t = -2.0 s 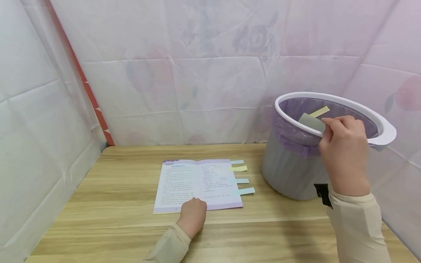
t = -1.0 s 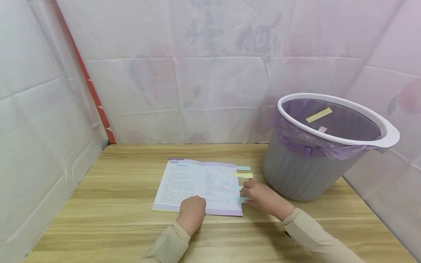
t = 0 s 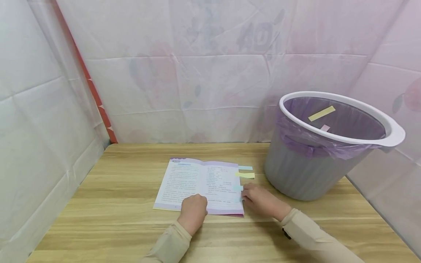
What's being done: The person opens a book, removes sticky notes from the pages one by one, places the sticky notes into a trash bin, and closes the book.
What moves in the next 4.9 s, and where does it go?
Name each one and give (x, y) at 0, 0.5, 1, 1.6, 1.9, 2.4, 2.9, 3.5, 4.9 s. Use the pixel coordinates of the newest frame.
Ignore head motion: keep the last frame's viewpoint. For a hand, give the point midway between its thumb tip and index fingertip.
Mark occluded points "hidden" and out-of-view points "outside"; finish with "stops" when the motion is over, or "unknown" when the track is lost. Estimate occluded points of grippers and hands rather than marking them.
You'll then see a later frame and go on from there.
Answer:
light blue sticky tab: (240, 199) (240, 198) (247, 176) (323, 107) (327, 120) hidden hidden hidden hidden
right hand: (251, 203) (251, 200) (260, 181) (348, 112) (349, 117) (302, 134) (252, 192) (249, 193) (256, 183)

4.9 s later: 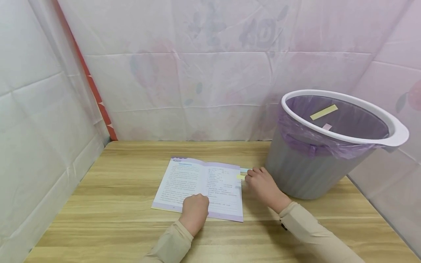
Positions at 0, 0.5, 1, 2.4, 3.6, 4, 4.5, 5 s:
light blue sticky tab: (240, 185) (260, 146) hidden hidden hidden hidden hidden hidden
yellow sticky tab: (242, 178) (242, 178) (242, 178) (242, 177) hidden hidden (254, 142) (335, 107)
right hand: (257, 185) (279, 146) (346, 114) (253, 170) (248, 178) (251, 169) (272, 141) (359, 105)

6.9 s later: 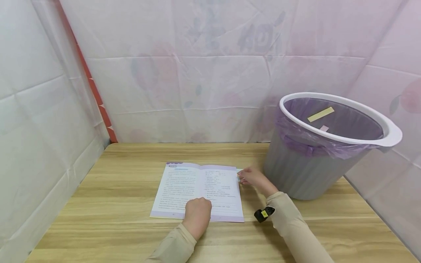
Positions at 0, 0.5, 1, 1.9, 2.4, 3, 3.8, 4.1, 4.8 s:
yellow square sticky note: hidden hidden hidden (222, 174) (222, 174) (218, 170) (222, 164) (226, 161) (233, 147)
left hand: (211, 215) (213, 217) (242, 228) (206, 207) (209, 213) stops
right hand: (246, 177) (244, 176) (234, 186) (234, 215) unknown

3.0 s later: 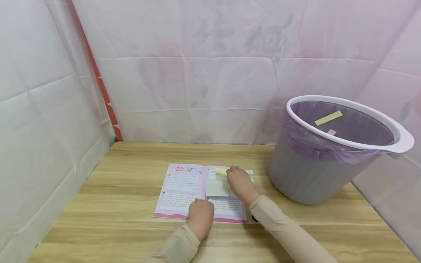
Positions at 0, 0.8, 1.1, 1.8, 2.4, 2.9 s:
yellow square sticky note: (222, 172) (226, 165) (230, 163) (238, 148) (302, 101) (339, 108)
right hand: (237, 179) (245, 171) (247, 168) (256, 155) (336, 116) (372, 109)

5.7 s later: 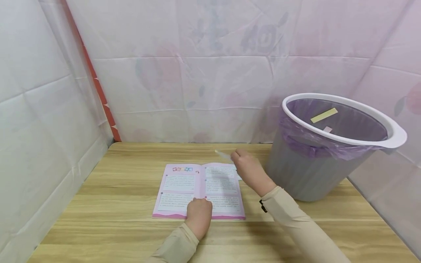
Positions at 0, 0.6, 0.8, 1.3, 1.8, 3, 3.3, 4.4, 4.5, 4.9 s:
light blue sticky tab: (243, 168) (243, 168) (243, 168) (243, 168) (243, 168) (236, 167) (236, 165) (342, 98) (345, 100) (334, 108)
pale green square sticky note: (224, 155) (276, 115) (312, 103) hidden hidden hidden hidden hidden hidden hidden
right hand: (241, 160) (303, 124) (336, 114) (349, 114) (266, 153) (247, 168) (248, 165) (354, 102) (361, 104) (354, 112)

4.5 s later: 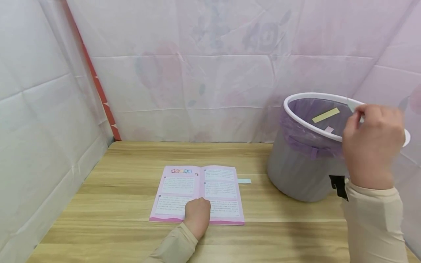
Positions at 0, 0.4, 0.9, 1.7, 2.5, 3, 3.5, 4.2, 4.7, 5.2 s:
light blue sticky tab: (353, 106) (341, 114) hidden hidden hidden hidden hidden hidden hidden hidden
left hand: (209, 214) (209, 214) (209, 214) (210, 214) (213, 217) (252, 236) (220, 209) (210, 215) stops
right hand: (371, 110) (363, 118) (337, 122) (246, 177) (243, 178) (235, 181) (236, 210) (237, 214) (227, 198) (230, 189)

